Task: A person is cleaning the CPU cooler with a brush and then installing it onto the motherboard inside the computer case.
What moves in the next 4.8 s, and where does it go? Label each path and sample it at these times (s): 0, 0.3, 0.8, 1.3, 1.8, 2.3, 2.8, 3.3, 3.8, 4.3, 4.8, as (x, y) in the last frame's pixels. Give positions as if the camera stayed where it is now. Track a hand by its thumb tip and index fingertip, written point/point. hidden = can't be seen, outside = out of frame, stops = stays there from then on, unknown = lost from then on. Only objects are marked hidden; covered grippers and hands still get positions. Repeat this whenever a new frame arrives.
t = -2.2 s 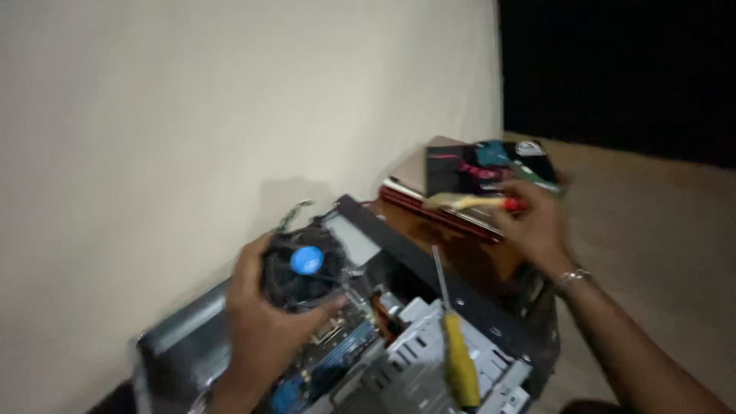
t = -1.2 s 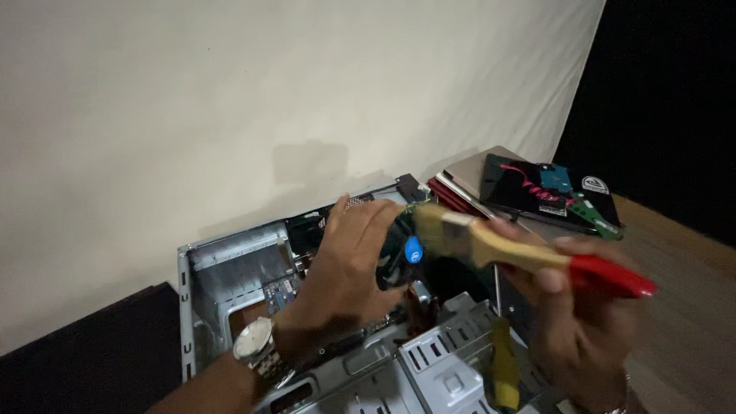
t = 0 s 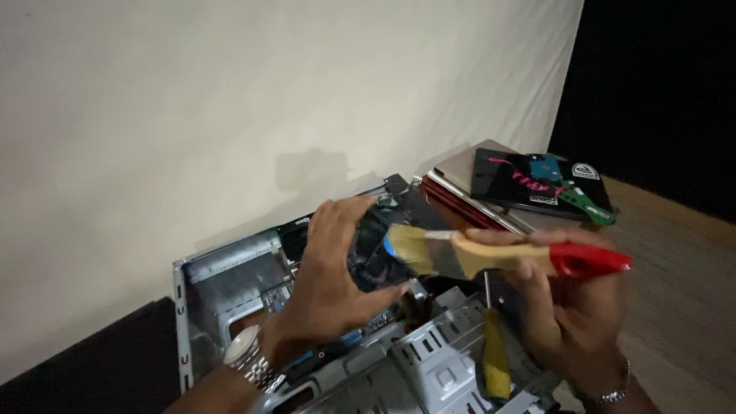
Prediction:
black CPU cooler with blue label: (377, 248) (391, 257) (395, 264) (397, 266) (397, 264) (400, 254) (399, 258) (393, 256) (401, 253) (393, 252) (376, 239)
wooden paintbrush with red tip: (504, 255) (522, 244) (520, 250) (517, 243) (522, 258) (535, 272) (530, 285) (506, 288) (473, 289) (495, 290) (500, 301)
left hand: (410, 285)/(379, 202) (398, 286)/(396, 216) (406, 291)/(404, 225) (413, 296)/(406, 227) (416, 298)/(398, 214) (418, 295)/(404, 216) (416, 301)/(405, 219) (411, 284)/(394, 209) (409, 273)/(388, 213) (409, 282)/(386, 215) (399, 269)/(365, 195)
right hand: (520, 262)/(529, 239) (534, 250)/(548, 227) (536, 253)/(535, 229) (490, 258)/(504, 221) (487, 272)/(492, 250) (494, 273)/(491, 257) (492, 294)/(492, 282) (475, 282)/(478, 262) (439, 298)/(443, 291) (468, 286)/(478, 264) (468, 298)/(472, 282)

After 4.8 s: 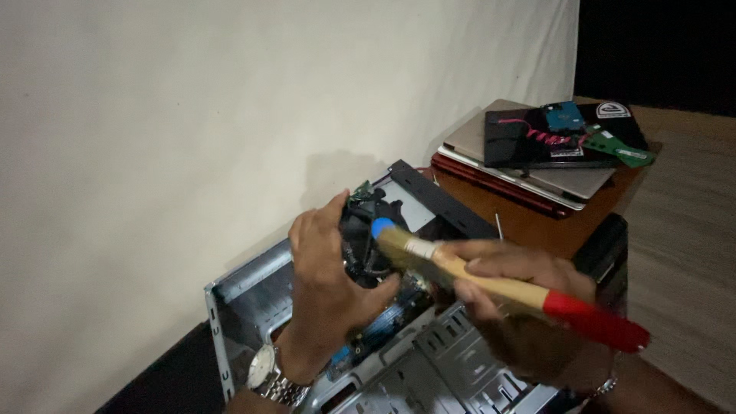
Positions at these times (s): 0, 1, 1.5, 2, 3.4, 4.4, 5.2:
black CPU cooler with blue label: (369, 238) (393, 258) (394, 255) (394, 251) (381, 239) (365, 234) (356, 226)
wooden paintbrush with red tip: (500, 285) (539, 253) (497, 246) (506, 249) (489, 293) (500, 259) (546, 194)
left hand: (401, 264)/(347, 198) (414, 287)/(384, 212) (416, 285)/(381, 211) (421, 286)/(379, 207) (393, 266)/(373, 202) (395, 263)/(336, 190) (384, 262)/(323, 176)
right hand: (464, 288)/(470, 268) (493, 262)/(475, 255) (481, 247)/(473, 232) (478, 251)/(484, 233) (541, 322)/(479, 297) (482, 266)/(485, 236) (520, 198)/(531, 185)

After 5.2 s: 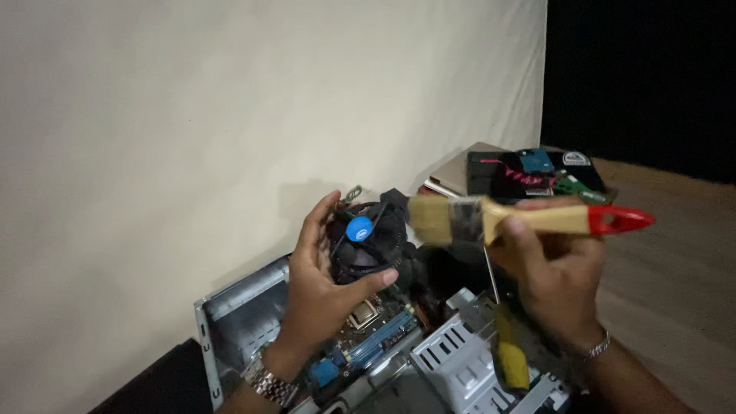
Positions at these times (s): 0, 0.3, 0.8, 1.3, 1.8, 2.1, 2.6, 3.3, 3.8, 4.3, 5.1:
black CPU cooler with blue label: (366, 239) (379, 239) (375, 245) (363, 230) (351, 230) (348, 229) (356, 236) (378, 247) (400, 252) (396, 251) (399, 268)
wooden paintbrush with red tip: (531, 220) (523, 214) (482, 286) (445, 320) (425, 336) (480, 295) (499, 310) (514, 297) (573, 235) (570, 265) (563, 273)
left hand: (392, 273)/(337, 192) (360, 243)/(365, 207) (356, 233)/(372, 230) (321, 217)/(381, 218) (307, 223)/(377, 233) (309, 217)/(366, 209) (318, 221)/(386, 234) (347, 225)/(393, 235) (401, 288)/(396, 230) (397, 290)/(382, 225) (401, 307)/(393, 234)
right hand: (510, 223)/(519, 212) (508, 219)/(509, 206) (443, 288)/(460, 275) (423, 320)/(427, 303) (407, 334)/(415, 322) (450, 286)/(471, 281) (470, 298)/(481, 305) (488, 283)/(487, 292) (554, 231)/(569, 214) (531, 264)/(545, 243) (520, 279)/(506, 270)

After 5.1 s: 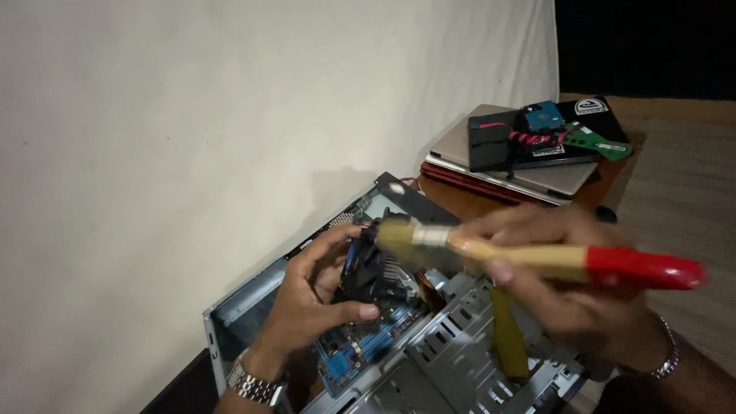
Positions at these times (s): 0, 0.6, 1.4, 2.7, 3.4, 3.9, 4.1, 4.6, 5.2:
black CPU cooler with blue label: (370, 267) (365, 257) (344, 246) (338, 259) (350, 262) (339, 259) (328, 264) (331, 258) (369, 279)
wooden paintbrush with red tip: (532, 258) (501, 276) (462, 334) (500, 306) (482, 320) (403, 351) (427, 338) (418, 341) (445, 279)
left hand: (374, 308)/(362, 232) (367, 295)/(356, 228) (356, 259)/(349, 244) (335, 249)/(357, 224) (352, 287)/(362, 219) (335, 238)/(362, 232) (323, 236)/(347, 235) (311, 232)/(344, 217) (386, 285)/(371, 244)
right hand: (485, 269)/(472, 260) (463, 269)/(464, 259) (437, 330)/(429, 315) (469, 302)/(470, 302) (462, 312)/(459, 295) (418, 371)/(379, 319) (433, 336)/(406, 308) (402, 348)/(396, 323) (390, 351)/(377, 232)

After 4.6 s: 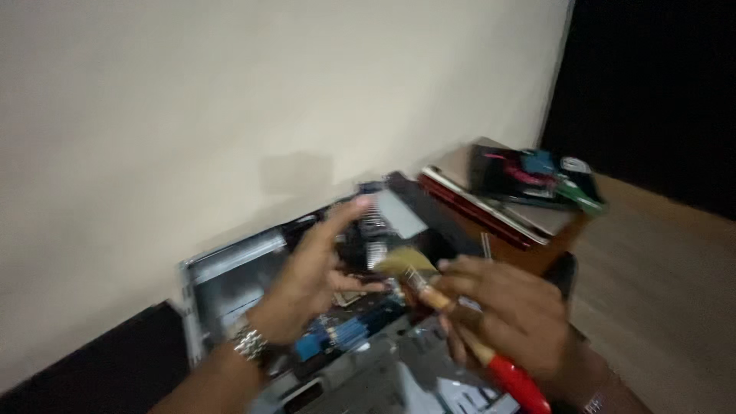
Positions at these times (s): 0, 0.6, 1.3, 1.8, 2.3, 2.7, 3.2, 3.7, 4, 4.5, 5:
black CPU cooler with blue label: (363, 235) (408, 262) (450, 261) (425, 247) (407, 231) (393, 225) (390, 223) (397, 231) (394, 227) (386, 224) (389, 234)
wooden paintbrush with red tip: (460, 327) (488, 276) (529, 261) (539, 253) (545, 274) (543, 280) (522, 290) (540, 292) (533, 308) (524, 321) (524, 307)
left hand: (364, 203)/(376, 199) (430, 271)/(405, 230) (461, 350)/(434, 207) (441, 293)/(415, 218) (422, 269)/(392, 222) (409, 259)/(362, 212) (411, 255)/(352, 213) (417, 268)/(374, 217) (421, 264)/(356, 213) (419, 268)/(352, 203) (411, 278)/(370, 193)
right hand: (441, 331)/(440, 306) (412, 335)/(438, 218) (462, 310)/(479, 188) (515, 219)/(494, 199) (549, 289)/(521, 250) (494, 272)/(491, 248) (479, 274)/(482, 268) (492, 268)/(492, 255) (483, 288)/(484, 272) (486, 299)/(474, 283) (487, 284)/(485, 279)

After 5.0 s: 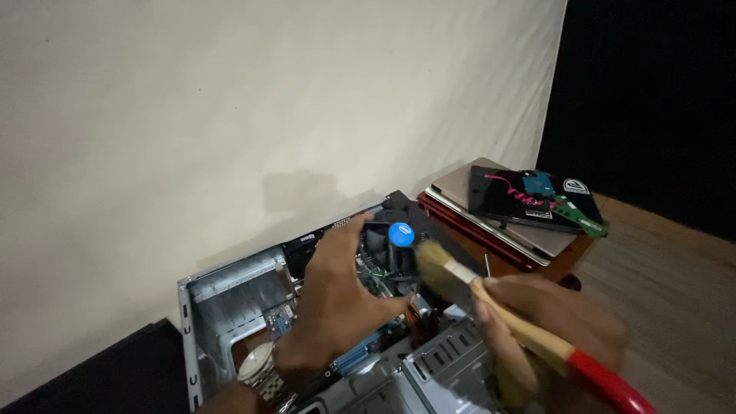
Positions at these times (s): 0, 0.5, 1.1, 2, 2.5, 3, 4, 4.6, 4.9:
black CPU cooler with blue label: (390, 253) (397, 258) (413, 266) (421, 284) (432, 276) (439, 280) (409, 262) (413, 270) (409, 266)
wooden paintbrush with red tip: (526, 329) (529, 338) (554, 294) (568, 327) (585, 342) (572, 302) (533, 305) (573, 320) (567, 320)
left hand: (412, 298)/(372, 212) (402, 296)/(386, 226) (408, 305)/(407, 230) (396, 308)/(423, 248) (429, 316)/(424, 241) (433, 316)/(433, 252) (415, 307)/(406, 227) (415, 319)/(412, 226) (415, 318)/(406, 225)
right hand: (488, 304)/(486, 299) (471, 317)/(474, 307) (513, 279)/(522, 260) (512, 306)/(526, 288) (527, 299)/(542, 281) (524, 269)/(539, 259) (504, 307)/(499, 283) (520, 313)/(516, 298) (513, 323)/(509, 286)

